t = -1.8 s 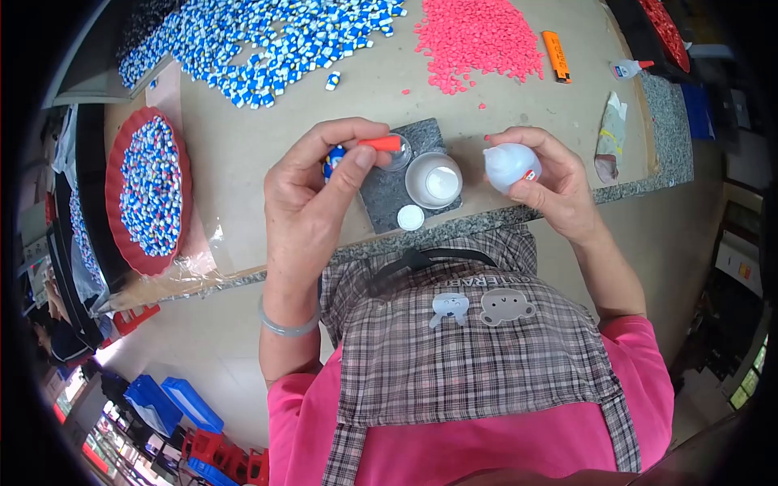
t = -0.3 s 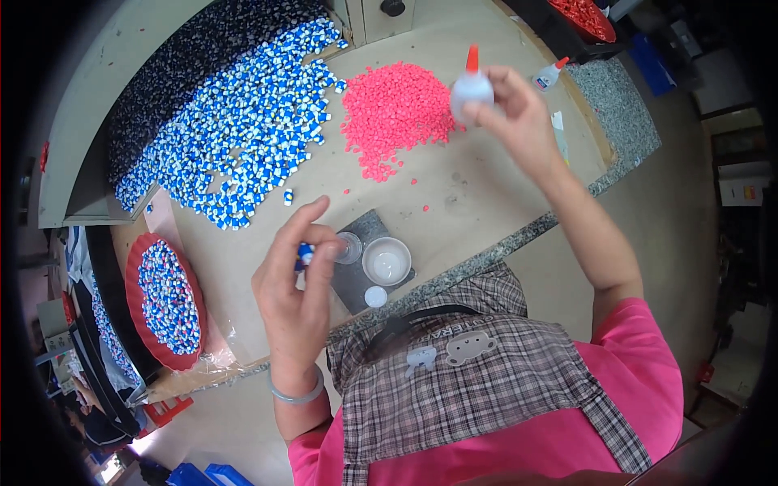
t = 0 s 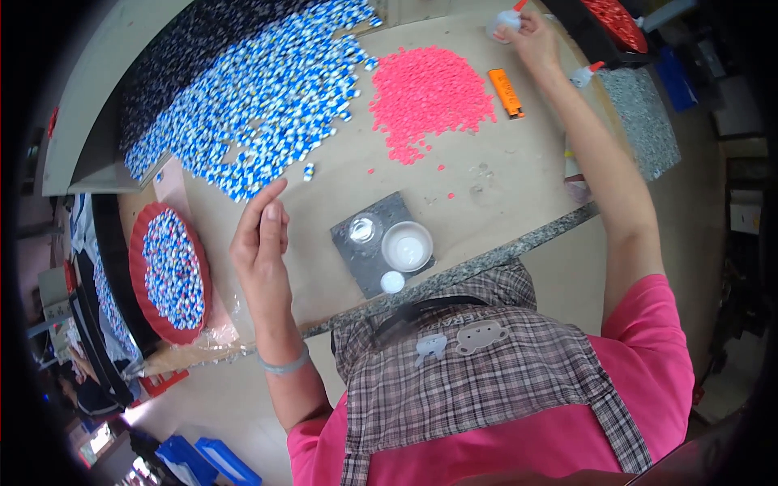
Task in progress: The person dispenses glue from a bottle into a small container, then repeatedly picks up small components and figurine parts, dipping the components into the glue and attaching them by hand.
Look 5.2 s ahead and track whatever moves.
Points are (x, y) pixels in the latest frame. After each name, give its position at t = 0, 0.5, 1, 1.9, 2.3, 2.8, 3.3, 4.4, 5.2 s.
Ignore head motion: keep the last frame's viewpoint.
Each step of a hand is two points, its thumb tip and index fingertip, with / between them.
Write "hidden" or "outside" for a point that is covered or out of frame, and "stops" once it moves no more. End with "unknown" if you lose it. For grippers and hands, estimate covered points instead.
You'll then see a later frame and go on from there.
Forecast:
translucent glue bottle: (506, 24) (491, 35) stops
red glue bottle cap: (520, 5) hidden hidden (502, 6) (502, 6) (502, 6) hidden hidden hidden
bunch of blue and white figurine parts: (307, 212) (284, 191) (288, 199) (288, 206) (291, 190) (294, 183) hidden (289, 220) (306, 243)
blue and white figurine part: (309, 171) (309, 171) (309, 171) (309, 171) (309, 171) (309, 171) (314, 162) (309, 206) (340, 226)
small pink component: (441, 166) (441, 166) (441, 167) hidden hidden (461, 182) (452, 208) (426, 249) (431, 252)
left hand: (276, 203)/(282, 184) (302, 184)/(299, 163) (294, 216)/(296, 159) (278, 189)/(298, 164) (288, 196)/(299, 155) (283, 181)/(293, 160) (312, 167)/(308, 156) (302, 209)/(313, 193) (336, 238)/(339, 212)
right hand: (502, 27)/(513, 14) (515, 72)/(512, 54) (458, 167)/(451, 159) (469, 169)/(474, 165) (468, 177)/(467, 173) (469, 179)/(462, 174) (459, 203)/(453, 195) (433, 246)/(448, 226) (439, 247)/(454, 224)

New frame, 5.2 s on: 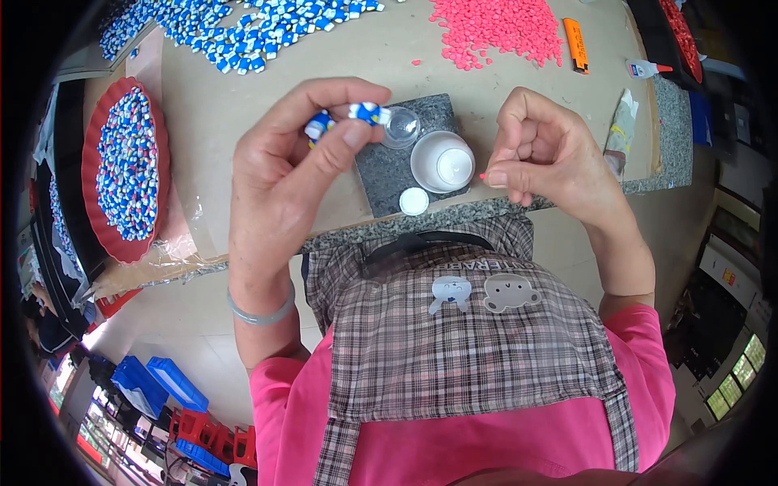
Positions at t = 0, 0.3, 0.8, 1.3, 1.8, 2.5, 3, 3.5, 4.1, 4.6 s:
bunch of blue and white figurine parts: (319, 126) (390, 168) (421, 170) hidden hidden (263, 129) (286, 141) (301, 126) (281, 71) (282, 50)
blue and white figurine part: (370, 114) (447, 156) (473, 160) (482, 169) (319, 107) hidden hidden hidden hidden hidden
small pink component: (483, 176) (505, 169) (503, 166) (412, 128) (315, 101) hidden hidden hidden hidden hidden
left hand: (368, 127)/(379, 94) (436, 168)/(445, 136) (467, 176)/(481, 146) (480, 175)/(498, 149) (307, 118)/(329, 87) (242, 117)/(270, 87) (277, 110)/(295, 92) (316, 97)/(330, 82) (309, 51)/(318, 38) (339, 25)/(336, 13)
right hand: (489, 173)/(513, 151) (511, 163)/(532, 132) (516, 161)/(542, 141) (496, 164)/(528, 146) (558, 117)/(556, 111) (509, 124)/(512, 119) (516, 122)/(523, 117) (473, 85)/(465, 78) (508, 109)/(504, 107) (507, 127)/(508, 121)

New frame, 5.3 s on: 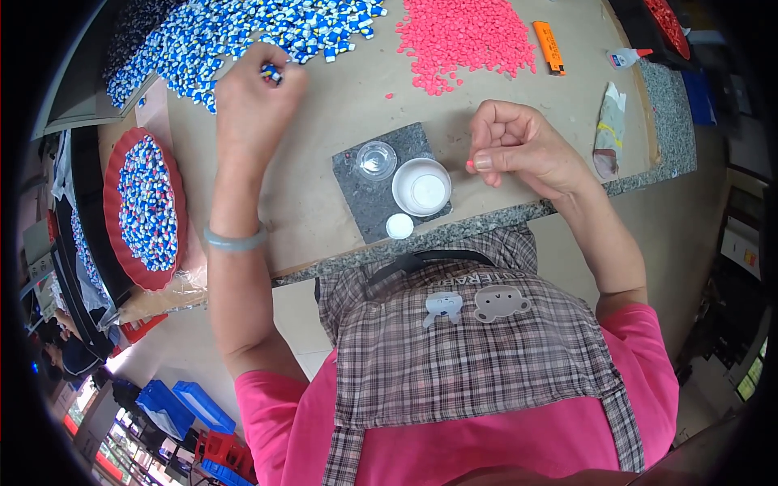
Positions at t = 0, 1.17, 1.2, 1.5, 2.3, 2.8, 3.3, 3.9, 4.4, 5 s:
bunch of blue and white figurine parts: (270, 74) (296, 190) (296, 189) (306, 187) (384, 202) (405, 199) (392, 193) (347, 191) (254, 173) (273, 114)
blue and white figurine part: hidden (339, 182) (339, 181) (351, 181) (427, 190) (433, 190) (427, 184) (385, 190) hidden hidden
small pink component: (469, 164) (451, 189) (451, 189) (450, 191) (456, 189) (445, 190) (438, 184) hidden hidden hidden
left hand: (286, 69)/(278, 63) (325, 168)/(340, 157) (323, 167)/(339, 156) (337, 174)/(349, 158) (425, 205)/(424, 180) (434, 202)/(431, 180) (429, 198)/(430, 176) (381, 196)/(379, 178) (226, 157)/(247, 158) (336, 58)/(318, 55)
right hand: (476, 161)/(481, 145) (455, 189)/(469, 166) (455, 188)/(469, 166) (456, 189)/(471, 170) (464, 185)/(477, 149) (451, 187)/(472, 157) (448, 182)/(472, 152) (494, 109)/(498, 104) (469, 84)/(468, 76) (489, 101)/(487, 95)

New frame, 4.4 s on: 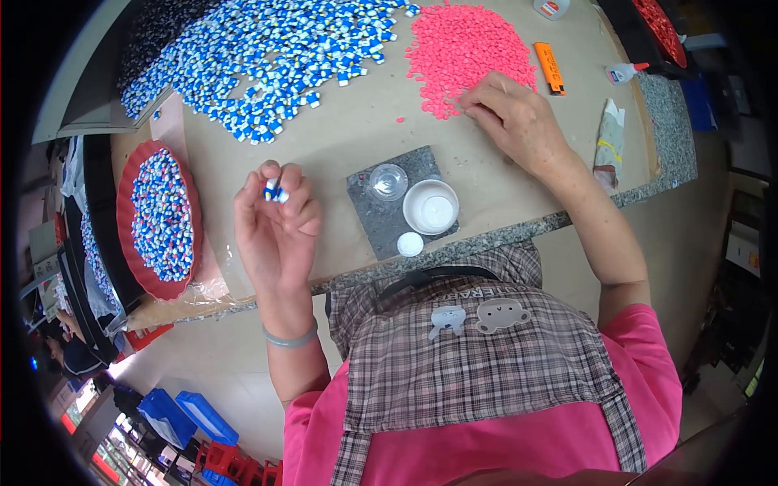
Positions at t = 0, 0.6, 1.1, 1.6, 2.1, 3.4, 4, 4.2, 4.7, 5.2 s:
bunch of blue and white figurine parts: (275, 192) (292, 136) (305, 102) (300, 200) (307, 205) (307, 211) (366, 234) (381, 235) (411, 228) (342, 233)
blue and white figurine part: hidden hidden (327, 82) (306, 172) (313, 179) (343, 196) (420, 215) (431, 215) (439, 217) (359, 185)
small pink component: hidden (475, 120) (477, 143) (479, 171) (469, 210) (458, 214) (460, 220) (451, 219) (404, 200) (356, 182)
left hand: (248, 176)/(269, 178) (350, 82)/(333, 79) (327, 89)/(320, 84) (289, 169)/(314, 166) (293, 178)/(319, 164) (332, 204)/(343, 174) (413, 228)/(420, 203) (425, 229)/(431, 203) (433, 227)/(442, 204) (339, 193)/(362, 169)
right hand: (476, 108)/(474, 100) (495, 124)/(492, 119) (486, 123)/(491, 121) (490, 169)/(493, 168) (473, 209)/(481, 190) (464, 207)/(480, 188) (465, 217)/(482, 181) (457, 218)/(479, 181) (453, 215)/(473, 192) (487, 127)/(490, 118)

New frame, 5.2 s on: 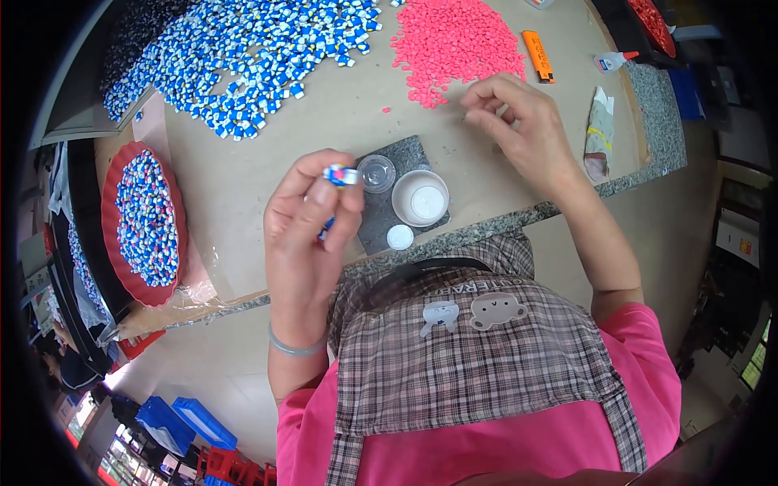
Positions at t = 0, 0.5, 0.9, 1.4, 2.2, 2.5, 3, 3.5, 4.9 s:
bunch of blue and white figurine parts: (326, 227) (292, 201) (290, 143) (304, 110) (324, 69) (324, 70) (325, 73) hidden (326, 83)
blue and white figurine part: (342, 176) (287, 164) hidden hidden hidden hidden hidden hidden hidden
blue and white figurine part: hidden hidden hidden (347, 60) hidden hidden (341, 68) (340, 69) (339, 76)
small pink component: hidden hidden hidden hidden (440, 173) (448, 167) (440, 181) (439, 186) (466, 173)
left hand: (322, 185)/(345, 160) (270, 168)/(288, 148) (290, 99)/(313, 96) (347, 66)/(342, 56) (343, 66)/(341, 61) (343, 65)/(342, 56) (338, 67)/(342, 59) (341, 65)/(344, 54) (340, 80)/(342, 70)
right hand: (474, 114)/(477, 105) (452, 103)/(451, 97) (465, 113)/(469, 109) (474, 139)/(461, 138) (451, 172)/(442, 174) (451, 172)/(443, 164) (442, 179)/(443, 157) (444, 182)/(448, 159) (469, 171)/(470, 151)

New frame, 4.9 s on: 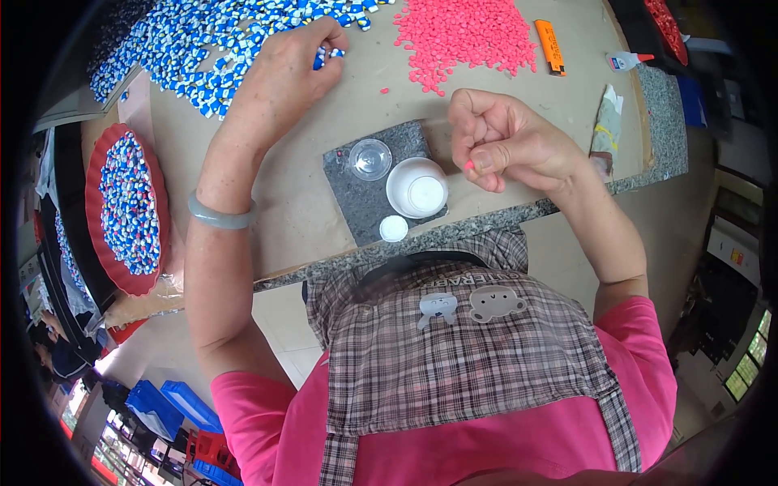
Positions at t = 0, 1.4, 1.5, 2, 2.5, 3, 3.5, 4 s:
bunch of blue and white figurine parts: (320, 60) (360, 184) (361, 191) (261, 205) (251, 152) (262, 112) (273, 77) (267, 113)
blue and white figurine part: (334, 52) (403, 161) (404, 164) (276, 139) hidden hidden hidden hidden
blue and white figurine part: hidden hidden hidden hidden hidden (286, 61) (294, 62) (288, 85)
small pink component: (469, 164) (419, 162) (392, 156) (271, 135) hidden hidden hidden hidden
left hand: (335, 56)/(338, 46) (392, 172)/(405, 147) (395, 174)/(408, 149) (267, 155)/(284, 123) (249, 110)/(269, 104) (285, 65)/(286, 55) (292, 69)/(295, 54) (282, 88)/(299, 73)
right hand: (474, 162)/(475, 139) (426, 163)/(448, 132) (425, 162)/(447, 133) (446, 91)/(453, 83) (395, 87)/(400, 84) (415, 81)/(409, 75) (401, 85)/(401, 83) (401, 90)/(393, 85)

